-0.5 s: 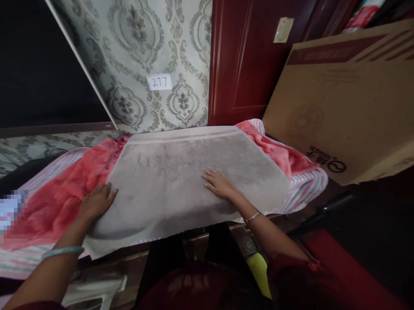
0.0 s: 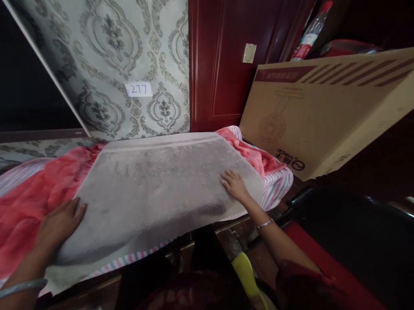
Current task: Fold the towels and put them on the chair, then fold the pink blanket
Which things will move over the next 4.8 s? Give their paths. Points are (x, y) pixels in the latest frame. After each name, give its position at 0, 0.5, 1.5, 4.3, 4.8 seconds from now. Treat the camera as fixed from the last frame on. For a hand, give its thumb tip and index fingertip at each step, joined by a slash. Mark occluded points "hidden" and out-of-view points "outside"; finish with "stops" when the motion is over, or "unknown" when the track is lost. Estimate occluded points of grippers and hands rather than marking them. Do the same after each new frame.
gray plush towel: (165, 185) (165, 185) (178, 183) (169, 179) (165, 182)
left hand: (83, 205)/(83, 195) (85, 204)/(84, 196) (87, 193)/(88, 190) (87, 187)/(85, 182) unknown
right hand: (222, 180)/(220, 174) (234, 176)/(234, 170) (238, 165)/(241, 160) (241, 158)/(240, 153) (241, 160)/(239, 153)

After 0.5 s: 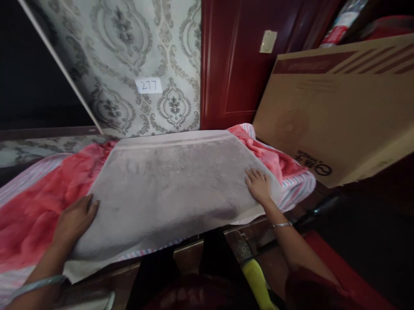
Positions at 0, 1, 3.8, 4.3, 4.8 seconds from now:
left hand: (96, 202)/(96, 193) (99, 190)/(100, 186) (99, 185)/(97, 179) unknown
right hand: (247, 178)/(246, 171) (250, 165)/(254, 160) (254, 159)/(253, 153) (254, 160)/(251, 152) (255, 158)/(252, 157)

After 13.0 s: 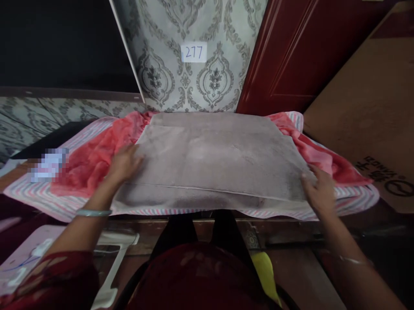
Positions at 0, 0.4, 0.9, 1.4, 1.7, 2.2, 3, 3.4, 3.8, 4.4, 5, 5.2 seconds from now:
left hand: (142, 156)/(140, 147) (179, 172)/(179, 159) (178, 176)/(178, 163) (178, 181)/(179, 167) (179, 182)/(179, 167) (180, 185)/(173, 167) (174, 182)/(169, 166) (157, 176)/(150, 164) (153, 172)/(147, 161) (199, 163)/(200, 153) (236, 142)/(235, 135) (236, 143)/(234, 135)
right hand: (300, 177)/(303, 162) (251, 177)/(248, 168) (211, 173)/(206, 163) (176, 156)/(171, 149) (174, 145)/(172, 138) (159, 142)/(157, 136) (145, 147)/(142, 142) (143, 145)/(142, 140) (158, 145)/(159, 139) (231, 147)/(230, 139) (261, 142)/(260, 136) (273, 140)/(273, 135)

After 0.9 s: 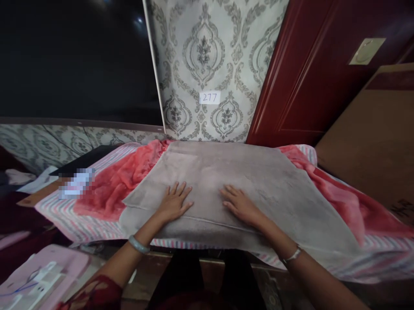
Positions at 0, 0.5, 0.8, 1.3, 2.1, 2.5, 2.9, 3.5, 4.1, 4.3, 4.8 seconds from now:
left hand: (191, 203)/(191, 189) (191, 208)/(192, 193) (191, 210)/(192, 193) (192, 212)/(187, 192) (187, 209)/(183, 191) (171, 201)/(165, 188) (167, 196)/(163, 185) (213, 191)/(214, 180) (250, 172)/(248, 163) stops
right hand: (225, 203)/(220, 191) (190, 181)/(186, 174) (189, 170)/(187, 164) (175, 166)/(174, 160) (162, 170)/(160, 165) (161, 168)/(160, 164) (174, 169)/(175, 163) (244, 176)/(243, 168) (276, 173)/(275, 166) (289, 171)/(289, 166) (284, 184)/(284, 175)

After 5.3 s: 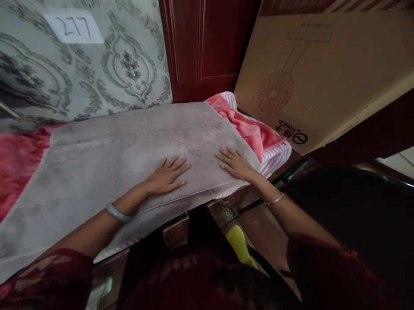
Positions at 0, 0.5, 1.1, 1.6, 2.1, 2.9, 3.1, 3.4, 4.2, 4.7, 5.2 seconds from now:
left hand: (186, 183)/(190, 166) (193, 190)/(197, 179) (189, 189)/(198, 179) (186, 192)/(196, 184) (179, 191)/(186, 180) (157, 199)/(151, 181) (125, 206)/(117, 190) (123, 210)/(116, 192) (124, 215)/(120, 195) (103, 223)/(93, 206) (105, 225)/(91, 206)
right hand: (219, 167)/(214, 156) (233, 179)/(226, 166) (240, 175)/(227, 165) (244, 175)/(233, 168) (234, 168)/(229, 162) (222, 169)/(216, 161) (219, 166)/(216, 160) (159, 179)/(153, 169) (112, 156)/(113, 148) (89, 169)/(86, 160) (55, 182)/(52, 173)

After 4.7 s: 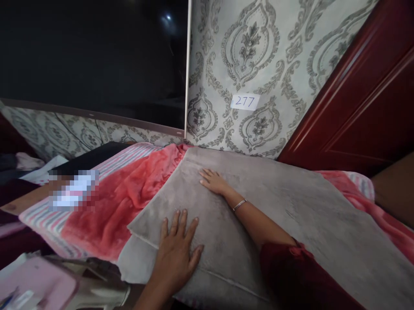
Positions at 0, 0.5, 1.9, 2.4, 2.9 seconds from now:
left hand: (198, 244)/(198, 220) (198, 248)/(199, 220) (171, 223)/(164, 206) (230, 221)/(227, 203) (252, 231)/(251, 213)
right hand: (200, 182)/(198, 172) (180, 179)/(178, 171) (206, 195)/(204, 183) (294, 214)/(291, 200) (384, 257)/(380, 243)

